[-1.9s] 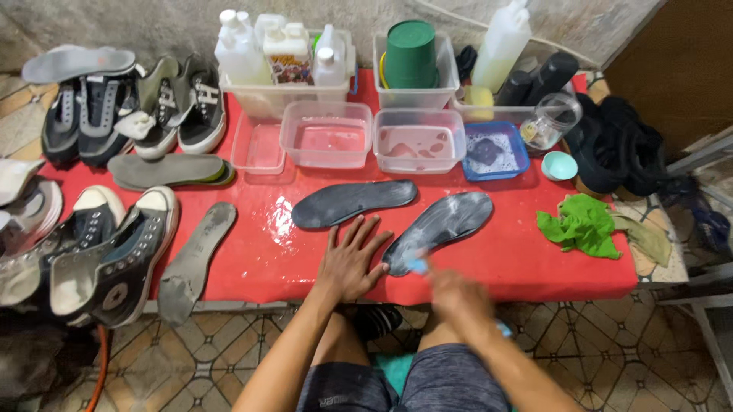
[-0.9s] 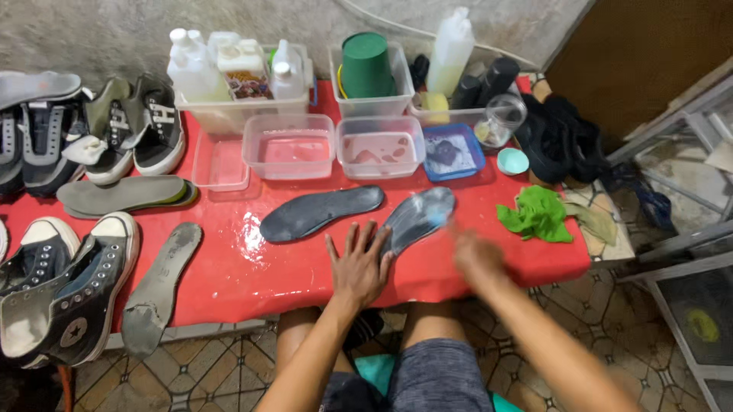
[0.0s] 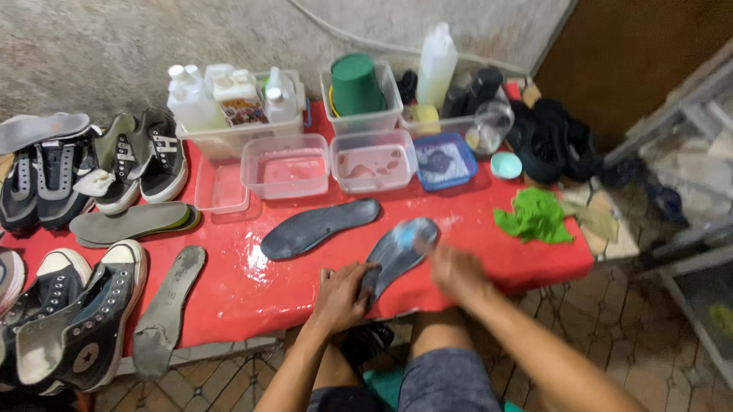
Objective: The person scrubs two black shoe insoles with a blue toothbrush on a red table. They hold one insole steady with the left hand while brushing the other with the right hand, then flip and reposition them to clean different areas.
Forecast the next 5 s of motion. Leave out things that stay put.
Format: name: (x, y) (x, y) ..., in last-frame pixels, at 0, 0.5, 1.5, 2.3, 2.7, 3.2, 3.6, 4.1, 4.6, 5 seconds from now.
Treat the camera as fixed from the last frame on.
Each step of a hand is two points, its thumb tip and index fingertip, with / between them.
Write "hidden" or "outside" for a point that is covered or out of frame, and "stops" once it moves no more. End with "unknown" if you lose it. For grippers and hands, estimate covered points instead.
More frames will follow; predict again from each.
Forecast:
blue toothbrush: (426, 250) (470, 225) (423, 273) (459, 242) (461, 245) (440, 273) (462, 251) (445, 277) (450, 235) (447, 250)
left hand: (371, 292)/(377, 268) (371, 295)/(375, 264) (379, 287)/(373, 253) (379, 286)/(372, 254) (379, 288)/(373, 255) (379, 288)/(372, 255) (379, 288)/(373, 255) (379, 287)/(372, 255) (378, 289)/(371, 257) (367, 303)/(365, 263)
right hand: (432, 257)/(436, 257) (478, 235)/(462, 215) (436, 288)/(418, 273) (470, 255)/(457, 236) (466, 256)/(469, 257) (453, 286)/(444, 284) (471, 263)/(475, 269) (453, 283)/(453, 285) (463, 246)/(446, 230) (461, 262)/(444, 240)

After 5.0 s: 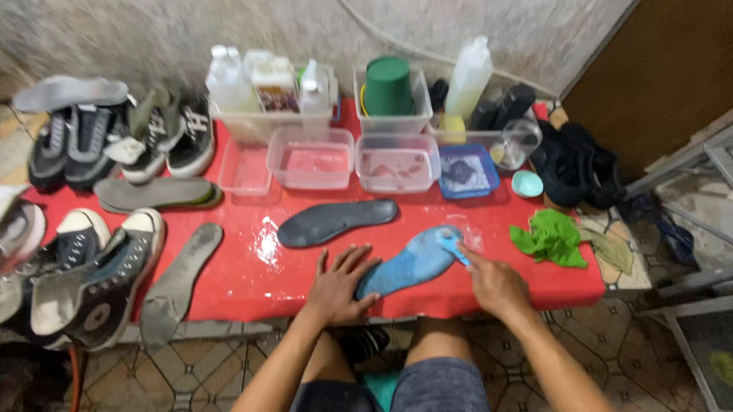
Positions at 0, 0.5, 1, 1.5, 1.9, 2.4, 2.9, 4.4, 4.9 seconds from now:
black insole with blue underside: (410, 264) (414, 257) (419, 254) (421, 255) (420, 254) (421, 254) (418, 252) (418, 258) (420, 251)
blue toothbrush: (463, 257) (408, 271) (420, 264) (441, 267) (439, 278) (433, 294) (431, 293) (461, 226) (402, 279)
left hand: (377, 299)/(379, 260) (381, 291)/(361, 240) (380, 286)/(365, 263) (379, 282)/(361, 262) (379, 281)/(361, 261) (379, 280)/(362, 261) (375, 279)/(362, 259) (382, 288)/(374, 265) (376, 281)/(369, 255)
right hand: (475, 271)/(460, 247) (419, 286)/(404, 267) (430, 279)/(418, 258) (447, 281)/(437, 257) (450, 294)/(439, 267) (445, 311)/(434, 283) (439, 302)/(431, 279) (465, 236)/(458, 218) (409, 290)/(398, 267)

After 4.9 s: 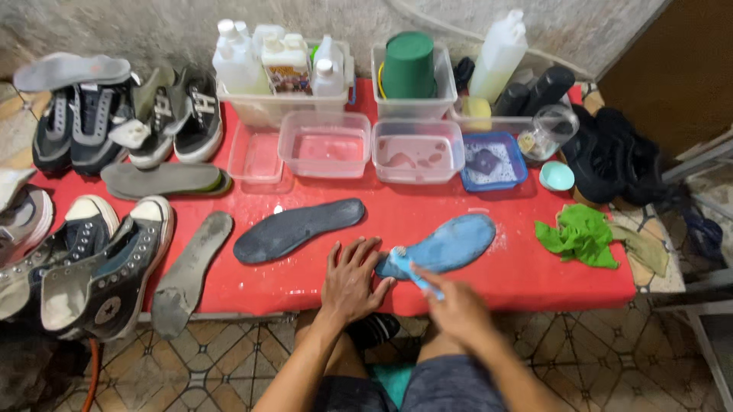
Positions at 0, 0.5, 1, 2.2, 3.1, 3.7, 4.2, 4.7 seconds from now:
black insole with blue underside: (439, 248) (441, 254) (441, 265) (472, 218) stops
black insole with blue underside: (298, 228) (298, 228) (298, 228) (331, 234) (414, 269) (419, 277) (409, 262) (404, 261)
blue toothbrush: (419, 278) (415, 285) (431, 292) (495, 171) (489, 283) (503, 294) (486, 290) (443, 278)
left hand: (392, 281)/(385, 253) (396, 283)/(386, 253) (387, 283)/(377, 256) (334, 239)/(322, 224) (384, 289)/(391, 277) (420, 302)/(427, 271) (414, 286)/(415, 254) (389, 280)/(379, 243)
right hand: (426, 290)/(415, 265) (420, 299)/(407, 273) (435, 307)/(426, 275) (496, 177)/(492, 169) (497, 299)/(493, 270) (508, 311)/(503, 278) (491, 305)/(487, 276) (448, 299)/(439, 267)

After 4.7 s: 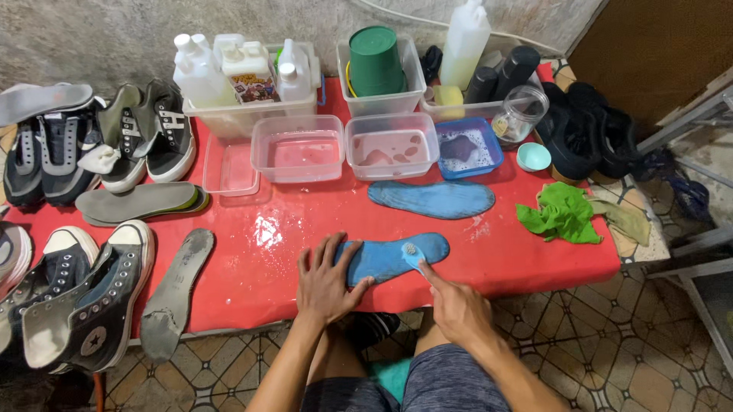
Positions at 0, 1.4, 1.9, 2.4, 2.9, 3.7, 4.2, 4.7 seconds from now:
blue toothbrush: (427, 270) (461, 270) (420, 278) (403, 269) (368, 274) (392, 269) (363, 268) (475, 252)
left hand: (373, 278)/(359, 243) (375, 279)/(360, 243) (384, 281)/(369, 242) (358, 277)/(345, 239) (363, 279)/(325, 233) (361, 279)/(344, 241) (360, 278)/(340, 235) (359, 278)/(345, 245)
right hand: (434, 290)/(422, 260) (472, 285)/(471, 283) (428, 296)/(416, 272) (407, 286)/(394, 260) (380, 290)/(364, 273) (403, 279)/(387, 264) (375, 281)/(358, 267) (484, 268)/(473, 245)

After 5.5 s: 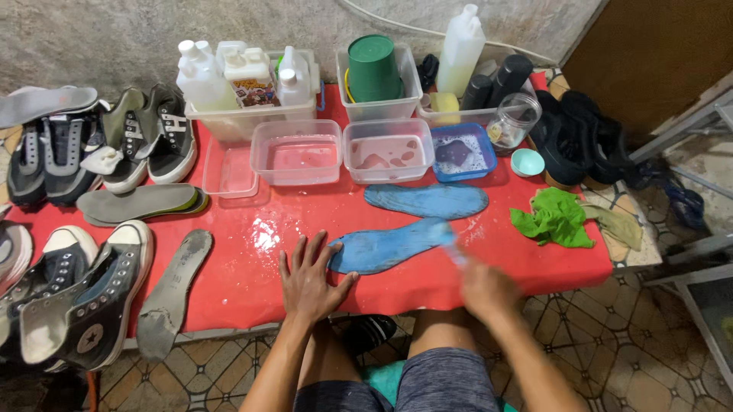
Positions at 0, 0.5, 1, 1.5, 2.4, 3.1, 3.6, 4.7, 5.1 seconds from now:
blue toothbrush: (456, 254) (482, 247) (466, 245) (469, 240) (489, 242) (501, 253) (501, 248) (393, 260) (386, 274)
left hand: (356, 276)/(340, 247) (355, 274)/(339, 245) (355, 273)/(336, 245) (355, 273)/(336, 244) (356, 275)/(337, 245) (371, 295)/(360, 262) (352, 268)/(345, 252) (365, 279)/(347, 241) (367, 279)/(347, 240)
right hand: (469, 272)/(471, 275) (484, 262)/(476, 239) (465, 258)/(457, 231) (474, 258)/(464, 229) (489, 254)/(482, 228) (489, 255)/(483, 227) (489, 254)/(483, 228) (400, 275)/(391, 262) (402, 287)/(380, 265)

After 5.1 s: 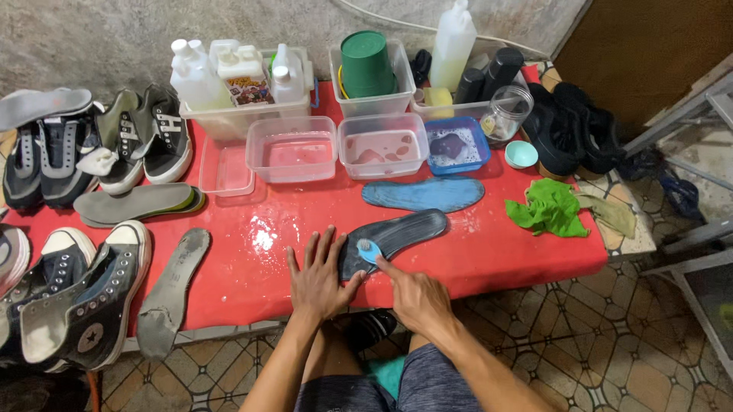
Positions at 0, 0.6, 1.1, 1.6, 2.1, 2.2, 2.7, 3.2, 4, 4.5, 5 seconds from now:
black insole with blue underside: (388, 240) (386, 241) (385, 243) (385, 242) (389, 242) (387, 245) (361, 275) (376, 304) (358, 313) (405, 313) (399, 309)
blue toothbrush: (381, 263) (403, 258) (390, 252) (418, 243) (455, 216) (465, 227) stops
left hand: (365, 274)/(345, 236) (362, 278)/(342, 239) (358, 279)/(336, 249) (358, 280)/(335, 250) (354, 261)/(342, 248) (352, 259)/(344, 249) (319, 277)/(318, 262) (263, 303)/(307, 273) (389, 332)/(388, 321) (391, 334)/(425, 341) (394, 339)/(412, 322)
right hand: (400, 281)/(378, 260) (422, 281)/(416, 270) (423, 271)/(417, 266) (455, 252)/(449, 248) (454, 240)/(454, 212) (452, 251)/(451, 226) (414, 288)/(425, 245) (453, 312)/(440, 305) (436, 331)/(420, 325) (454, 325)/(428, 312) (454, 322)/(429, 315)

